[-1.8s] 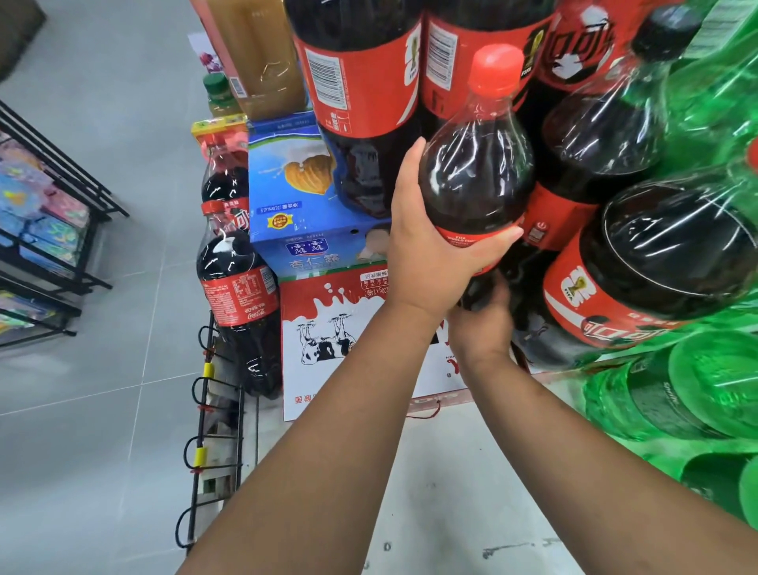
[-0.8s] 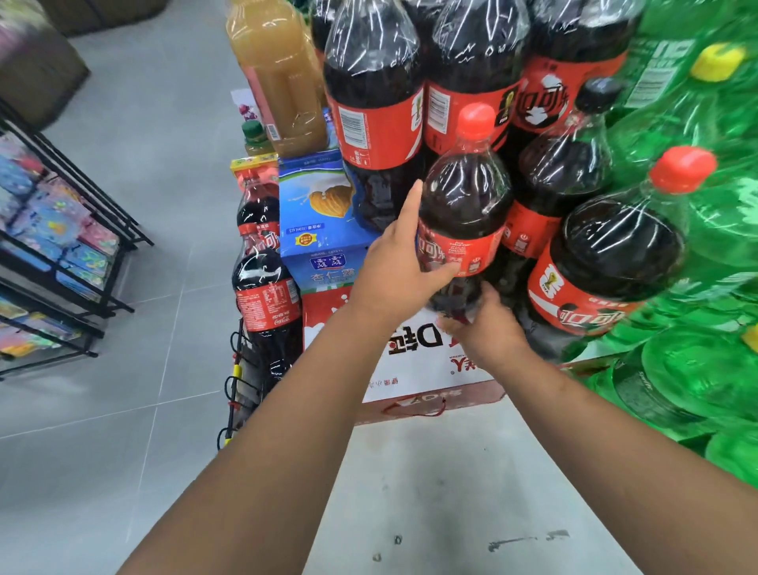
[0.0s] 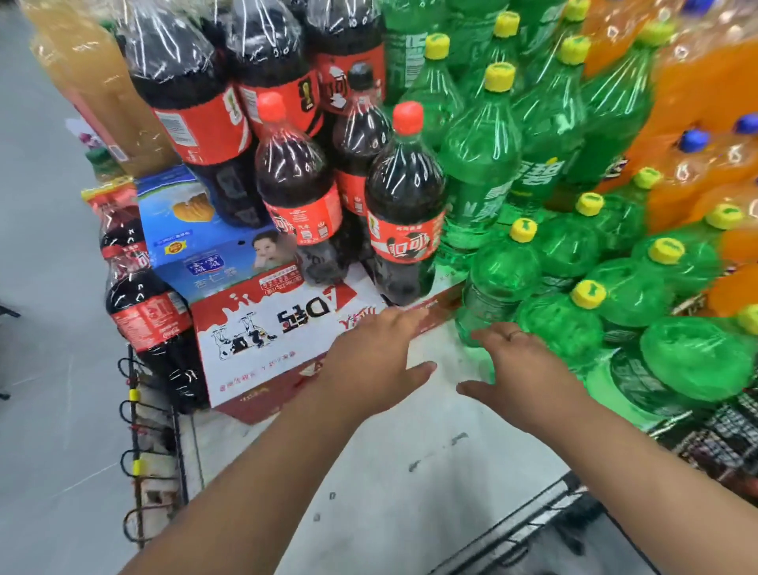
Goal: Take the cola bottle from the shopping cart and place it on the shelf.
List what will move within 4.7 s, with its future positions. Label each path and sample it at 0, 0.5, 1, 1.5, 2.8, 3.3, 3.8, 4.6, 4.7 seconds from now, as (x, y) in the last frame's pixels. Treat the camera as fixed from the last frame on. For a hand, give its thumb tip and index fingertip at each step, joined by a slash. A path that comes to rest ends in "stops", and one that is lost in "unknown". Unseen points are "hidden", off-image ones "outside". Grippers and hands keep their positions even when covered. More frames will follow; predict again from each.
left hand: (436, 355)/(427, 298) (711, 488)/(694, 401) outside outside outside outside outside outside outside
right hand: (451, 385)/(467, 328) (730, 512)/(735, 433) outside outside outside outside outside outside outside

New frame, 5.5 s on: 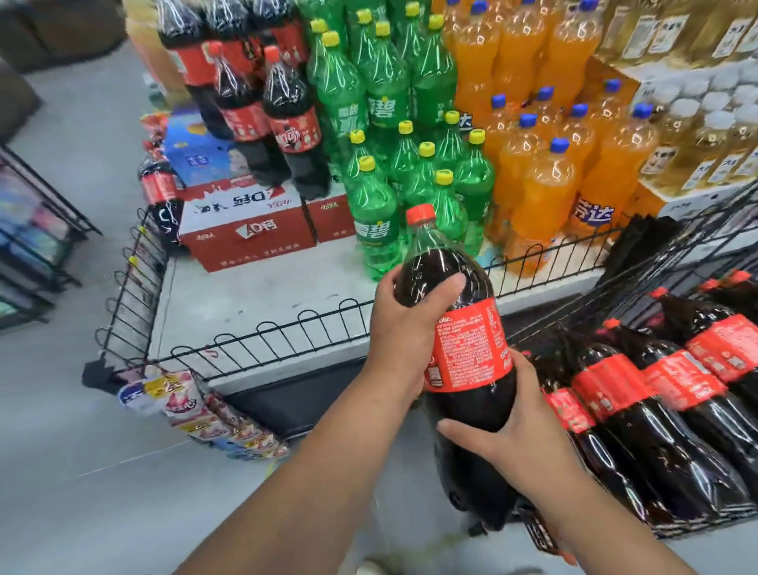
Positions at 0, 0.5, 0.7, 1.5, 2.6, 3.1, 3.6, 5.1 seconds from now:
large red-capped cola bottle: (467, 365) (300, 365) (270, 353) (241, 229) (239, 150) (242, 139) (250, 141) (270, 143)
left hand: (459, 287)/(423, 270) (281, 293)/(259, 273) (241, 286)/(224, 269) (222, 170)/(193, 173) (243, 124)/(203, 86) (240, 118)/(206, 83) (252, 130)/(216, 92) (262, 135)/(224, 96)
right hand: (432, 432)/(487, 347) (273, 435)/(326, 344) (241, 423)/(292, 334) (229, 270)/(256, 218) (234, 197)/(253, 156) (233, 186)/(252, 161) (242, 182)/(257, 160) (260, 185)/(285, 173)

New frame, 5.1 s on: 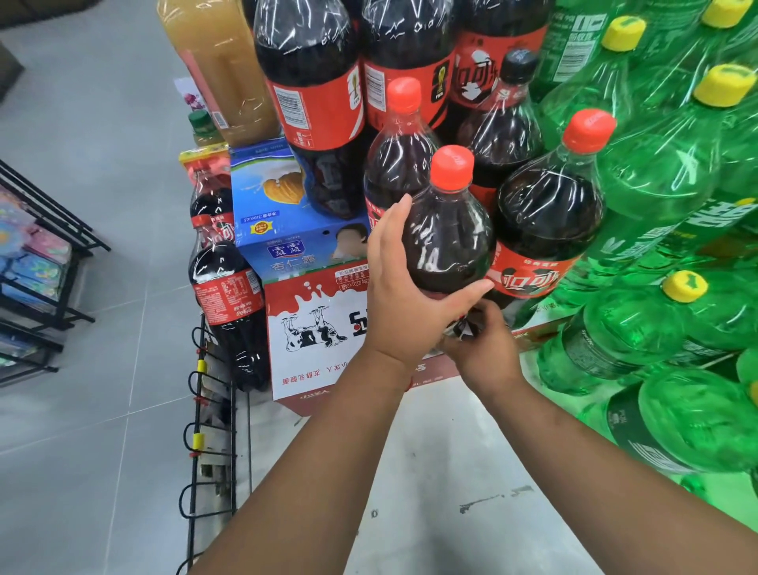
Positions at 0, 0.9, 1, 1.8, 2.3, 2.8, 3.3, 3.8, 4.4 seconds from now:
left hand: (480, 286)/(402, 202) (472, 307)/(401, 230) (461, 321)/(400, 245) (609, 473)/(544, 380) outside unknown
right hand: (427, 338)/(461, 303) (431, 346)/(460, 304) (437, 357)/(463, 309) (619, 533)/(630, 427) outside unknown

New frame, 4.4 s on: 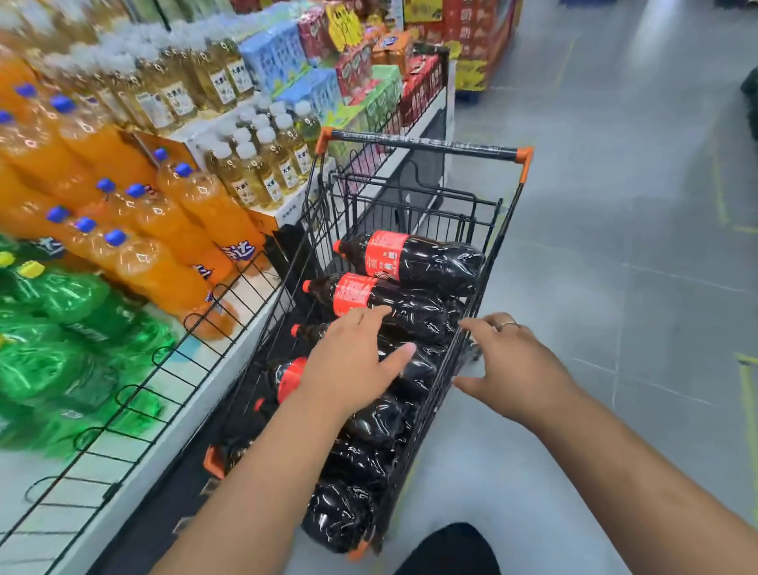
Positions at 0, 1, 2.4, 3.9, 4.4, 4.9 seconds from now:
large red-capped cola bottle: (407, 260) (406, 251) (407, 261) (434, 283) (414, 402) outside
left hand: (411, 342)/(388, 301) (394, 250)/(372, 244) (377, 224)/(359, 236) (403, 248)/(349, 274) (367, 367)/(290, 428) outside
right hand: (451, 375)/(459, 315) (433, 273)/(428, 234) (418, 275)/(414, 233) (490, 313)/(425, 265) (473, 421)/(395, 362) outside

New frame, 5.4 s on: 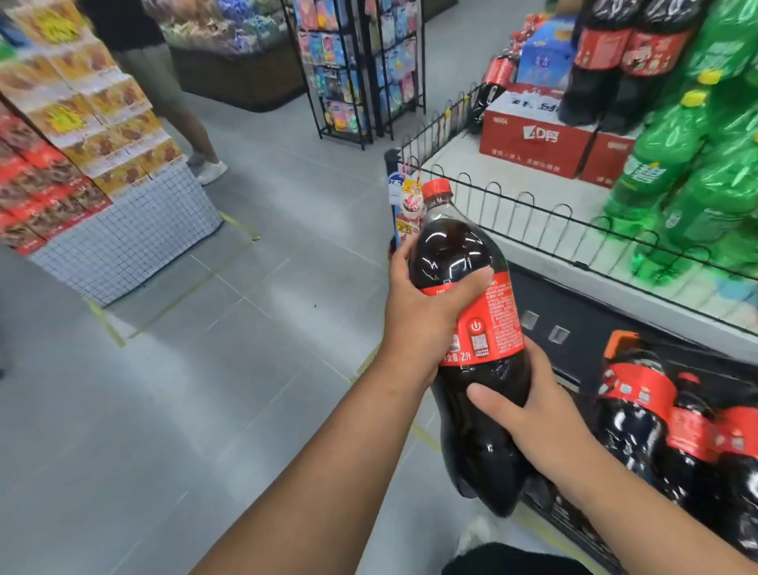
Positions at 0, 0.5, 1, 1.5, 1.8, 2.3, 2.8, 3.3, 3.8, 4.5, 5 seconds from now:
large red-capped cola bottle: (474, 344) (441, 203) (401, 105) (440, 67) (493, 34) (535, 5) outside outside outside outside outside
left hand: (487, 277)/(429, 239) (450, 177)/(406, 155) (435, 108)/(411, 98) (476, 71)/(459, 54) (518, 46)/(499, 31) (554, 20)/(533, 14) (562, 12)/outside (568, 2)/outside (574, 19)/outside (585, 29)/(572, 0) (590, 28)/outside
right hand: (467, 390)/(502, 331) (432, 266)/(461, 227) (403, 173)/(438, 156) (439, 129)/(473, 116) (480, 100)/(513, 88) (517, 69)/(548, 60) (519, 64)/(552, 54) (520, 62)/(551, 47) (527, 65)/(566, 65) (547, 70)/(564, 77) (555, 54)/(571, 69)

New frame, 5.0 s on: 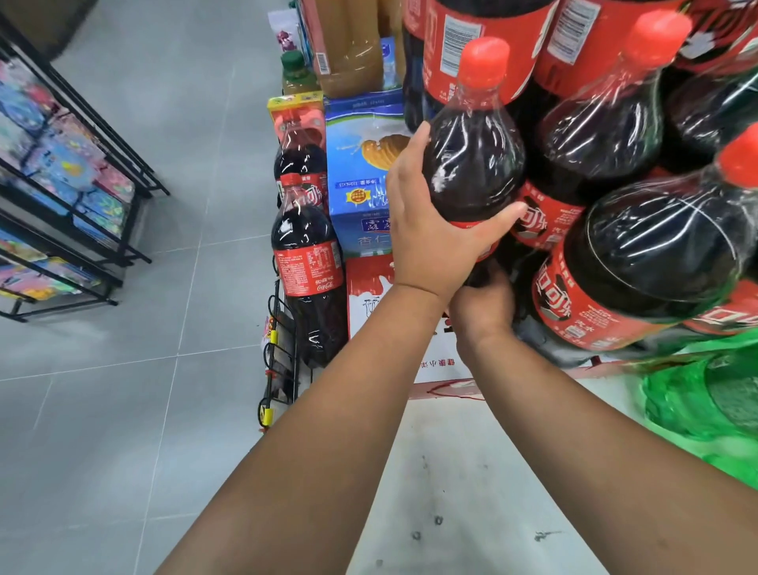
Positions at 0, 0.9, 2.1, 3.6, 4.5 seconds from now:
large red-capped cola bottle: (474, 184) (466, 198) (711, 468) hidden hidden
left hand: (509, 213)/(420, 141) (472, 235)/(403, 147) outside unknown
right hand: (440, 264)/(463, 248) (413, 299)/(475, 259) outside unknown

